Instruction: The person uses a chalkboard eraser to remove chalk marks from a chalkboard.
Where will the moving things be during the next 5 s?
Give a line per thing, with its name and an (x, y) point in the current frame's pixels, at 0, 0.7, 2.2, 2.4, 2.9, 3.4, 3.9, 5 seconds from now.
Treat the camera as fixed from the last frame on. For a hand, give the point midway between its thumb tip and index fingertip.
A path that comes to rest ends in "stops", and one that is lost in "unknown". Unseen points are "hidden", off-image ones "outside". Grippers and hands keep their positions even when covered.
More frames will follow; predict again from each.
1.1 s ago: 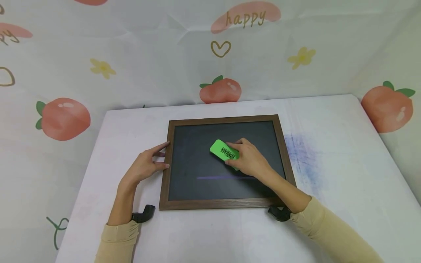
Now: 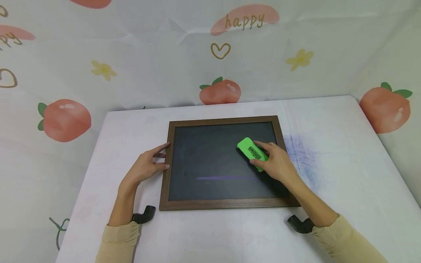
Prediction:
green chalkboard eraser: (253, 153) (261, 157) (250, 168) (244, 169) (237, 170) (224, 171) (218, 171) (205, 176)
right hand: (252, 152) (261, 157) (249, 169) (243, 170) (235, 171) (222, 172) (215, 173) (203, 177)

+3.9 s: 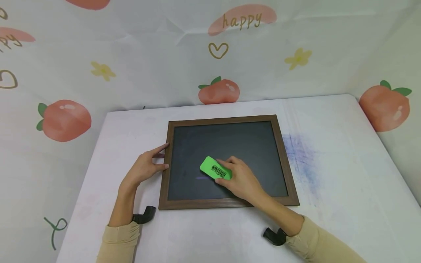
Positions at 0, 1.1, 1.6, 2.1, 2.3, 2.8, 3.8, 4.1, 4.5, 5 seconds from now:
green chalkboard eraser: (217, 170) (204, 175) (201, 179) (206, 175) (213, 169) (227, 160) (258, 149) (265, 147) (277, 146) (292, 145)
right hand: (214, 172) (202, 177) (199, 182) (204, 177) (211, 171) (225, 162) (257, 150) (264, 148) (277, 145) (292, 144)

